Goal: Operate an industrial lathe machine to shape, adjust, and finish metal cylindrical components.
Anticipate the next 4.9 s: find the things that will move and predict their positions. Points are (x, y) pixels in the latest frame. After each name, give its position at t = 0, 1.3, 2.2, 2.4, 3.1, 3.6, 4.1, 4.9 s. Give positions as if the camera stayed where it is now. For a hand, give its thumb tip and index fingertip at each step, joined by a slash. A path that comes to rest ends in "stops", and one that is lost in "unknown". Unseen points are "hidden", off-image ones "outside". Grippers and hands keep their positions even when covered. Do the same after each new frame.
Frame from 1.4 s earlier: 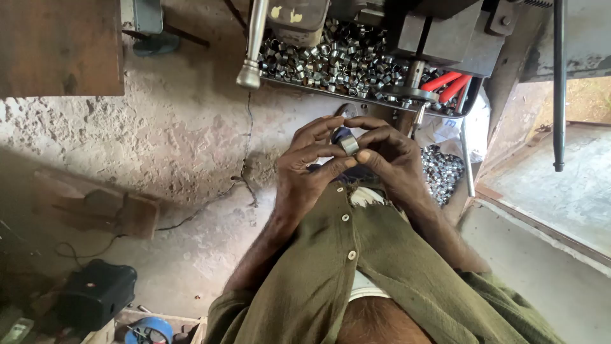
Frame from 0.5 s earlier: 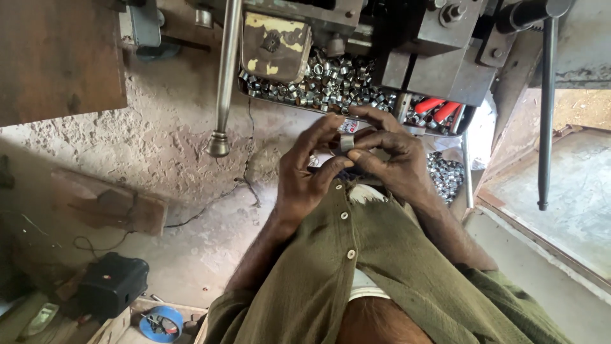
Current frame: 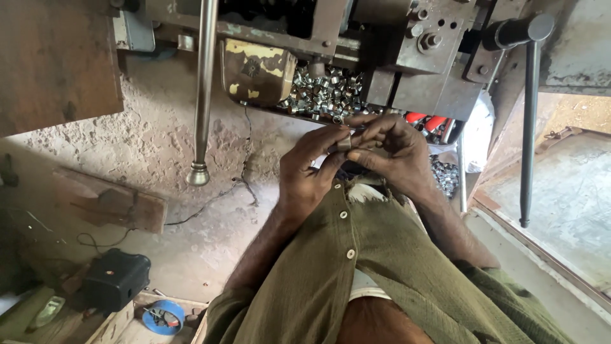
small shiny metal ring: (344, 142) (351, 131) (359, 132) (357, 136) hidden hidden hidden hidden
dark lathe feed lever with round hub: (530, 124) (530, 124) (530, 124) (530, 124) (530, 124) (489, 93) stops
left hand: (348, 154)/(344, 129) (359, 140)/(330, 95) (355, 145)/(366, 116) (351, 150)/(354, 121) (274, 112)/(263, 101) (254, 184)/(253, 179) (229, 200)/(240, 196) unknown
right hand: (358, 154)/(364, 137) (374, 128)/(354, 117) (362, 135)/(351, 123) (367, 135)/(349, 124) (392, 117)/(389, 106) (449, 96)/(490, 68) outside outside

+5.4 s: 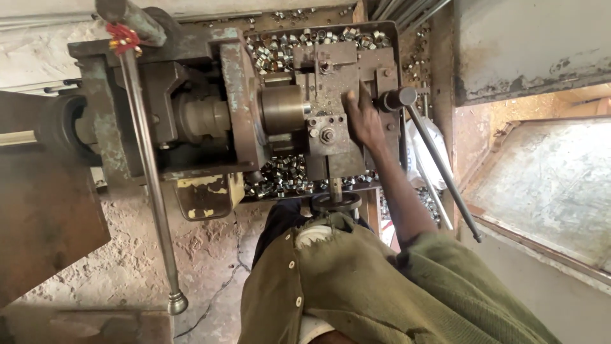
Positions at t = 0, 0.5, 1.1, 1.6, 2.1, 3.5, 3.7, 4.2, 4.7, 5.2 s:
dark lathe feed lever with round hub: (442, 167) (460, 169) (449, 132) (445, 118) (452, 117) (460, 118) stops
long steel lever with knob end: (149, 167) (149, 167) (149, 167) (149, 167) (149, 167) (177, 182) (180, 181) (185, 179) (193, 170) (200, 165)
right hand: (350, 92)/(364, 77) (434, 134)/(449, 121) (424, 144)/(443, 149) (416, 139)/(434, 146) (423, 137)/(442, 146) (426, 137)/(444, 150) stops

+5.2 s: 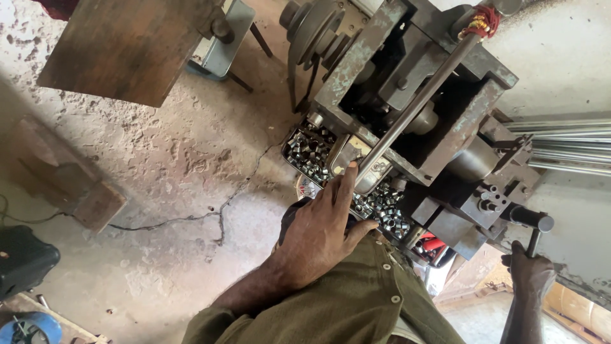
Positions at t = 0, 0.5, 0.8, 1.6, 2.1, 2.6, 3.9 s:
long steel lever with knob end: (412, 110) (410, 109) (410, 110) (409, 111) (409, 109) (393, 112) (393, 112)
left hand: (376, 227)/(349, 162) (375, 227)/(347, 162) (374, 226)/(347, 161) (372, 225)/(347, 163) (373, 225)/(346, 161) (274, 117)/(272, 106) (169, 44)/(165, 39)

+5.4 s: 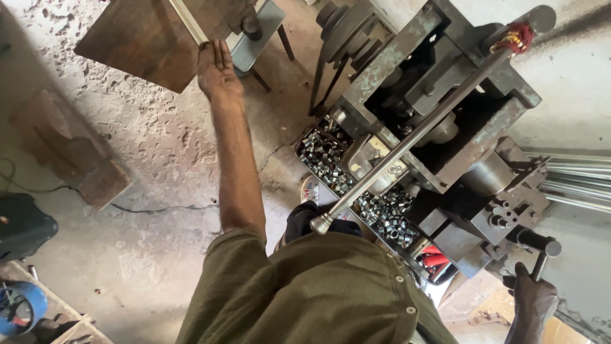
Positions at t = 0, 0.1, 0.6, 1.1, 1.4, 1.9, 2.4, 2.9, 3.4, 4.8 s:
dark lathe feed lever with round hub: (537, 271) (539, 273) (526, 263) (535, 266) (539, 284) (551, 311) (585, 321) (556, 227) hidden hidden
long steel lever with knob end: (420, 131) (420, 131) (420, 131) (420, 131) (420, 131) (461, 109) (438, 93) (439, 109) (465, 120) (461, 156)
long metal bar stock: (189, 21) (187, 18) outside outside outside outside outside outside hidden hidden
left hand: (205, 45)/(206, 43) (202, 44)/(208, 41) (243, 129)/(246, 129) (276, 203)/(276, 200) (273, 137)/(276, 140) (423, 193)/(410, 153) (394, 170)/(376, 154) (385, 183)/(375, 163) (405, 177)/(403, 162) outside
right hand: (519, 264)/(515, 284) (518, 265)/(514, 283) (506, 255)/(503, 272) (508, 247)/(508, 264) (517, 267)/(519, 273) (487, 320)/(481, 333) outside outside unknown

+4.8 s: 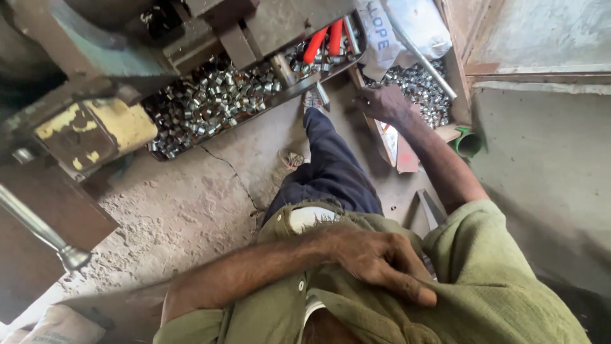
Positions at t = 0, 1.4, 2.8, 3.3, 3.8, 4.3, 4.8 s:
silver open-ended wrench: hidden hidden (349, 69) (365, 128) (223, 161) (199, 173) (204, 167)
left hand: (424, 304)/(421, 315) (303, 209)/(303, 197) (249, 179)/(248, 168) (224, 182)/(227, 175) (187, 160)/(202, 145) (190, 127)/(195, 113) (194, 117)/(201, 107)
right hand: (357, 105)/(359, 97) (324, 3)/outside (355, 58)/(363, 51) (369, 101)/(367, 96) (252, 165)/(261, 175) (215, 178)/(212, 176) (218, 170)/(215, 169)

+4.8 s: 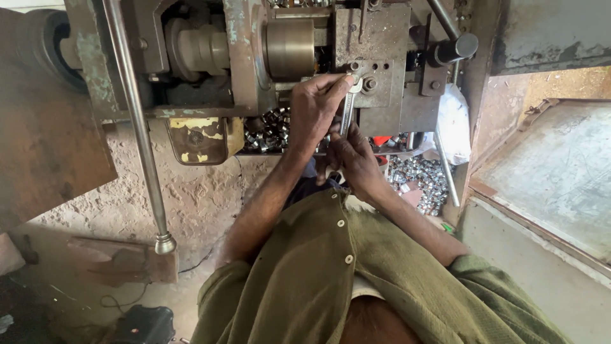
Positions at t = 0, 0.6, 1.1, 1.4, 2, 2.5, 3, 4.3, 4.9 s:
silver open-ended wrench: (346, 124) (346, 133) (347, 129) (345, 129) (382, 119) (396, 89) (371, 61) stops
left hand: (348, 81)/(349, 77) (339, 132)/(350, 137) (341, 126)/(350, 135) (344, 126)/(354, 130) (346, 129)/(355, 130) (358, 83)/(346, 70) (335, 50)/(324, 49) (251, 198)/(242, 201) (257, 190)/(252, 186)
right hand: (335, 135)/(329, 133) (354, 129)/(331, 142) (356, 120)/(337, 137) (360, 119)/(337, 136) (384, 137)/(370, 138) (392, 103)/(389, 107) (433, 120)/(430, 120) (373, 120)/(401, 101) (372, 128)/(383, 111)

